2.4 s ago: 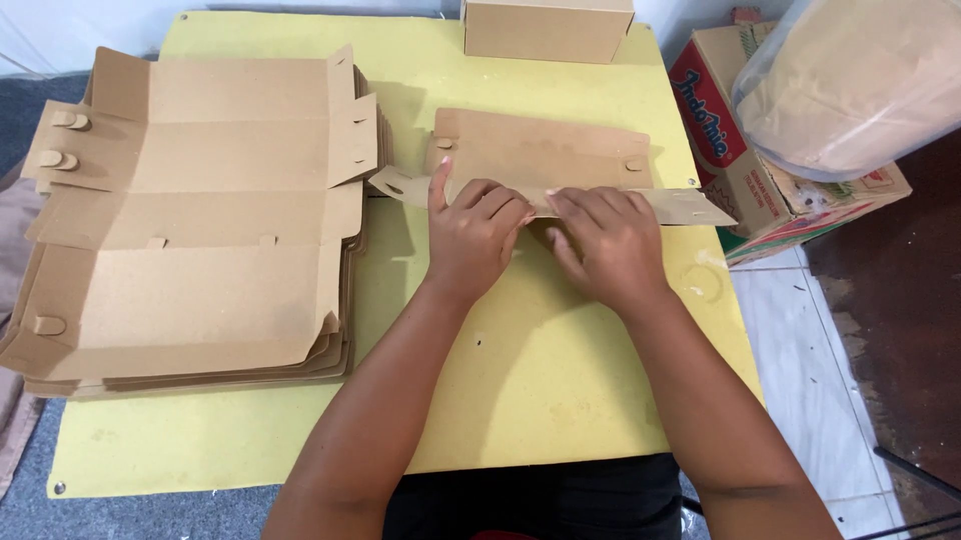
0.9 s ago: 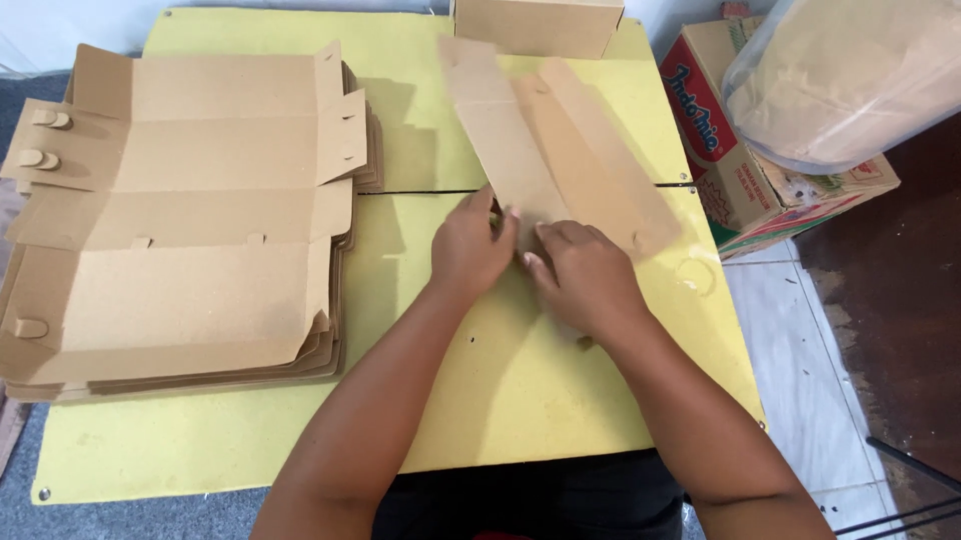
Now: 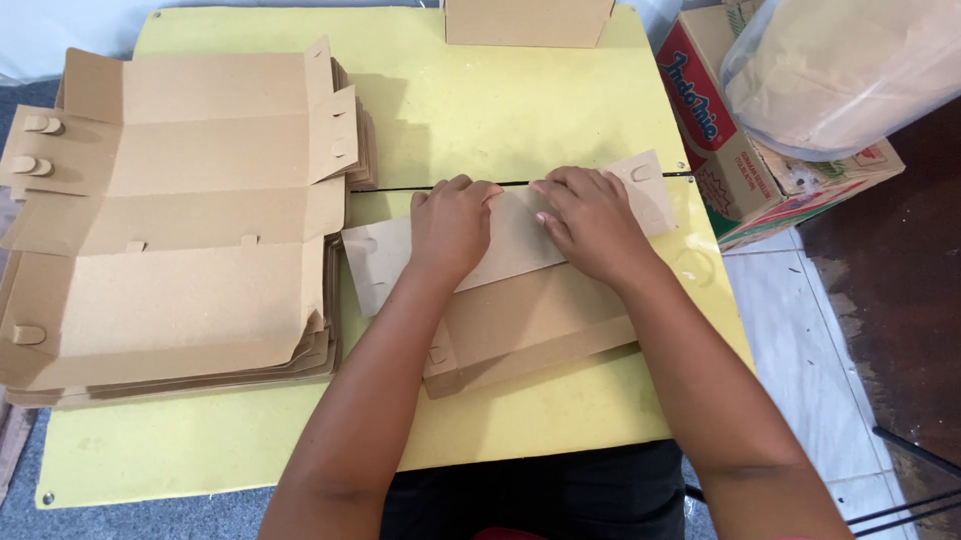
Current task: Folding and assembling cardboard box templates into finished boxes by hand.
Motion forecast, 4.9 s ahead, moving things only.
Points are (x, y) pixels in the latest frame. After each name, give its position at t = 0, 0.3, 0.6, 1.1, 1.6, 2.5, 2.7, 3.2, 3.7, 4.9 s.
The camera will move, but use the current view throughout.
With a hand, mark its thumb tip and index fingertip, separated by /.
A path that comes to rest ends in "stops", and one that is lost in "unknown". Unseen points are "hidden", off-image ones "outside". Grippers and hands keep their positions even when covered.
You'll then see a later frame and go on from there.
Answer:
left hand: (481, 210)/(492, 194) (501, 198)/(509, 187) (477, 195)/(474, 191) (485, 183)/(471, 193) (492, 180)/(490, 191) (488, 181)/(487, 185) (505, 187)/(503, 190) (504, 189)/(501, 191) (505, 192)/(501, 192) (486, 189)/(484, 196)
right hand: (543, 215)/(536, 189) (548, 213)/(546, 183) (532, 184)/(534, 187) (543, 183)/(545, 191) (546, 177)/(555, 194) (553, 180)/(572, 204) (543, 178)/(567, 208) (557, 181)/(581, 205) (579, 184)/(593, 199) (545, 184)/(555, 202)

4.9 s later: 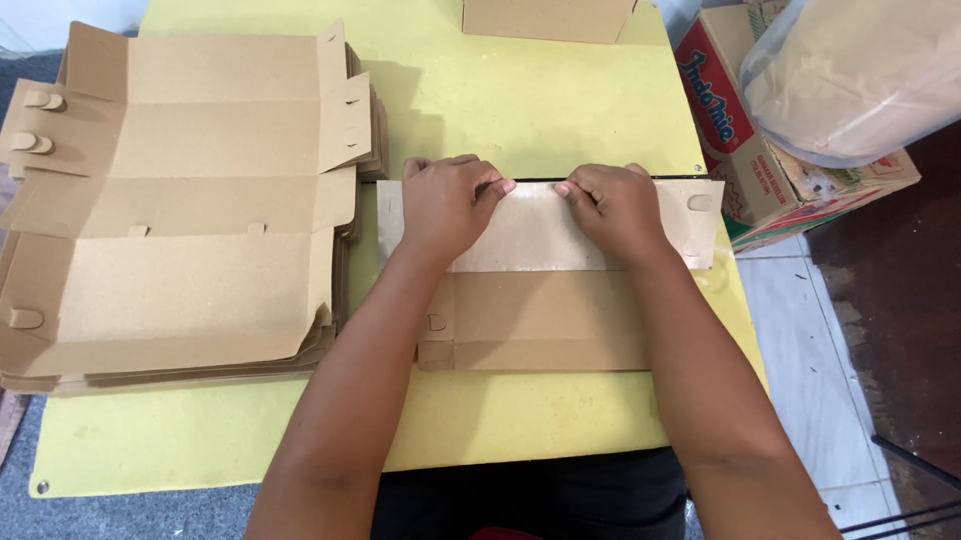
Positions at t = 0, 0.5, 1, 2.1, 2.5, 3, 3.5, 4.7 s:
brown cardboard box template: (541, 272) (553, 272) (557, 269) (562, 281) (560, 284) (550, 285) (544, 286) (542, 161)
left hand: (503, 185)/(500, 191) (507, 182)/(495, 189) (497, 173)/(483, 175) (519, 182)/(511, 186) (517, 188)/(512, 196) (522, 193)/(519, 195) (528, 200)/(525, 202) (542, 245)/(536, 197)
right hand: (563, 182)/(572, 200) (580, 180)/(598, 208) (568, 178)/(587, 202) (576, 193)/(573, 210) (557, 197)/(561, 210) (563, 197)/(567, 208) (575, 195)/(573, 210) (579, 192)/(600, 174)

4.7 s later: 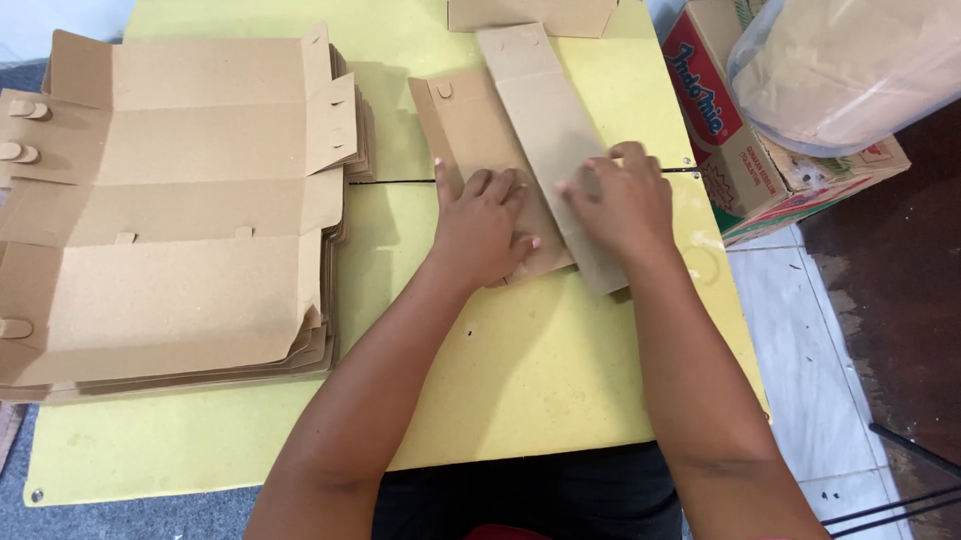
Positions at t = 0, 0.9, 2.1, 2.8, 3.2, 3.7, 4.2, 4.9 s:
brown cardboard box template: (529, 158) (558, 160) (549, 158) (563, 163) (596, 141) (581, 158) (572, 201) (552, 196)
left hand: (531, 242)/(524, 194) (542, 247)/(519, 193) (525, 213)/(549, 222) (493, 193)/(512, 170) (543, 199)/(537, 176) (519, 218)/(498, 225) (529, 330)/(538, 241) (535, 310)/(538, 225)
right hand: (566, 188)/(587, 169) (667, 165)/(651, 118) (603, 196)/(585, 196) (597, 216)/(602, 215) (549, 194)/(555, 195) (602, 225)/(607, 224) (615, 210)/(621, 179) (616, 200)/(619, 155)

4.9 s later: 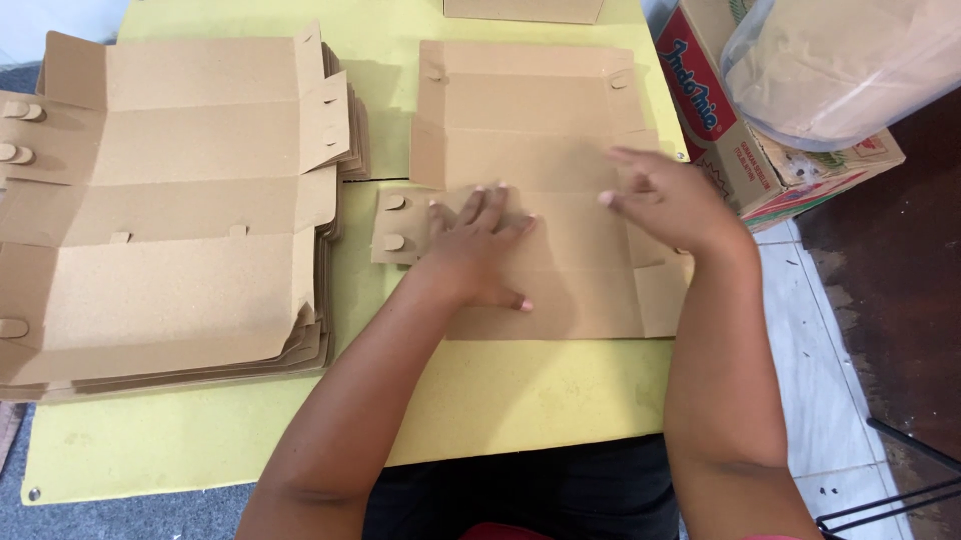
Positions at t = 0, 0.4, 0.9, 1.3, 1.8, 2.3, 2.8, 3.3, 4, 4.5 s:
brown cardboard box template: (544, 192) (532, 187) (525, 175) (520, 176) (514, 179) (532, 181) (536, 182) (541, 181) (539, 183) (532, 186)
left hand: (528, 306)/(531, 222) (515, 301)/(510, 208) (515, 284)/(504, 197) (516, 280)/(505, 197) (488, 236)/(483, 187) (457, 220)/(433, 177) (412, 163)/(424, 135) (524, 195)/(497, 162) (480, 199)/(466, 166) (480, 204)/(471, 172)
right hand: (608, 196)/(611, 150) (657, 167)/(663, 140) (687, 148)/(676, 119) (643, 136)/(616, 114) (527, 217)/(544, 165) (542, 222)/(560, 171) (544, 224)/(561, 172) (546, 223)/(562, 173) (619, 175)/(610, 148) (624, 183)/(605, 166)

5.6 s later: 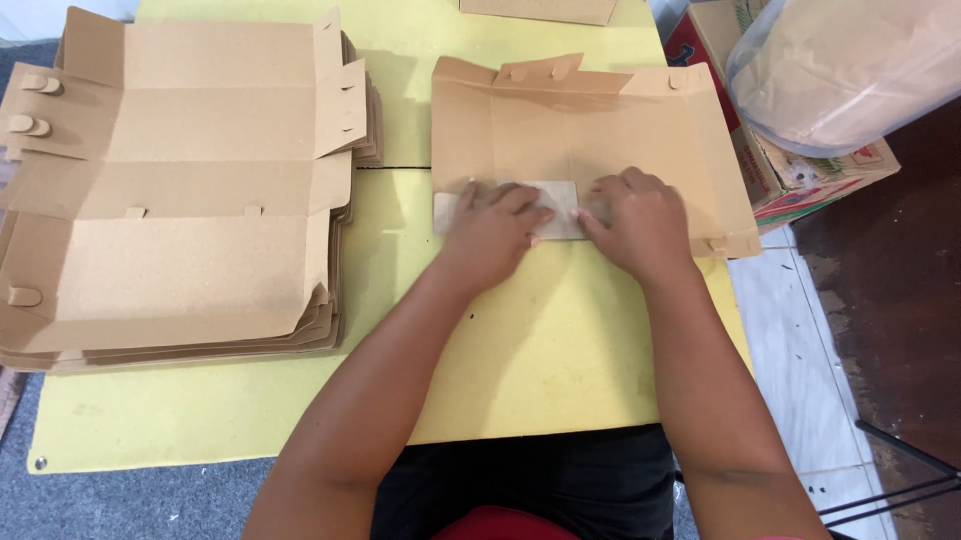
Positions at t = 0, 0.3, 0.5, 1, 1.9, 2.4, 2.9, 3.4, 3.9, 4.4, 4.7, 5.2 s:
brown cardboard box template: (583, 150) (581, 146) (584, 147) (580, 137) (489, 147) (502, 135) (498, 138) (497, 126) (479, 121) (470, 128) stops
left hand: (531, 241)/(545, 214) (530, 213)/(534, 202) (536, 219)/(531, 203) (523, 187)/(524, 182) (444, 236)/(447, 221) (530, 254)/(530, 227) (532, 249)/(533, 226) (537, 217)/(529, 207) (524, 221)/(521, 214) (505, 221)/(500, 206) (508, 235)/(503, 216) (530, 244)/(530, 225)
right hand: (582, 218)/(598, 190) (564, 229)/(559, 205) (564, 210)/(559, 206) (601, 206)/(622, 184) (544, 249)/(537, 240) (541, 229)/(557, 208) (554, 250)/(555, 226) (560, 236)/(558, 213) (556, 234)/(547, 209) (589, 246)/(583, 211) (581, 218)/(582, 212) (568, 194)/(582, 198)

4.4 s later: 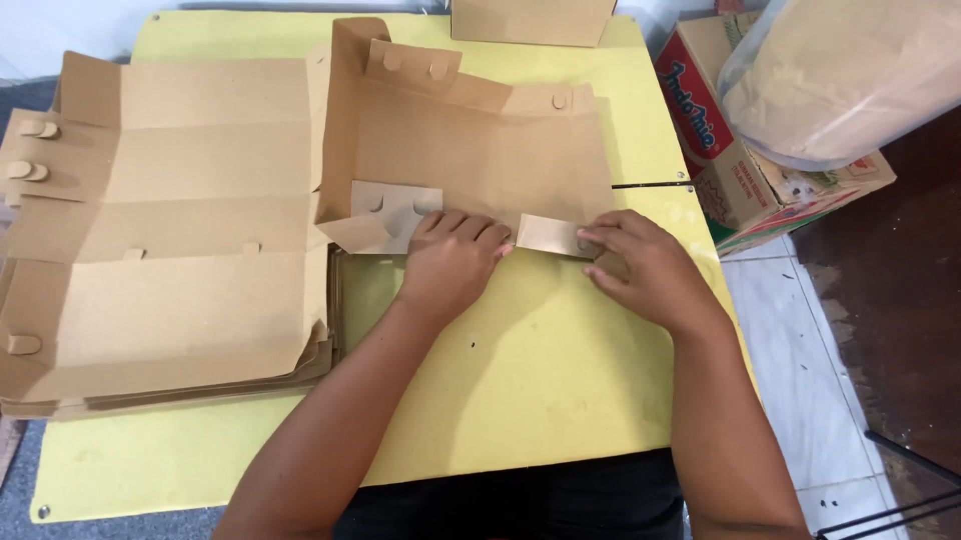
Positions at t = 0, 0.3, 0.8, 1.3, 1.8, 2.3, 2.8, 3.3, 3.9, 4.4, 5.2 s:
brown cardboard box template: (466, 158) (466, 158) (467, 158) (462, 141) (469, 137) (474, 109) (437, 133) (427, 136) (430, 137) stops
left hand: (503, 247)/(499, 232) (507, 261)/(501, 242) (529, 269)/(528, 249) (534, 213)/(528, 207) (545, 207)/(541, 192) (524, 180)/(529, 190) (525, 249)/(528, 232) (532, 232)/(521, 234) (537, 224)/(520, 226) (544, 229)/(524, 219) (530, 221)/(515, 225)
right hand: (588, 272)/(581, 237) (579, 242)/(580, 236) (566, 218)/(579, 221) (607, 201)/(622, 200) (624, 197)/(626, 195) (598, 226)/(590, 221) (568, 240)/(565, 231) (572, 230)/(576, 232) (566, 225)/(572, 228) (556, 226)/(562, 229) (565, 219)/(579, 203)

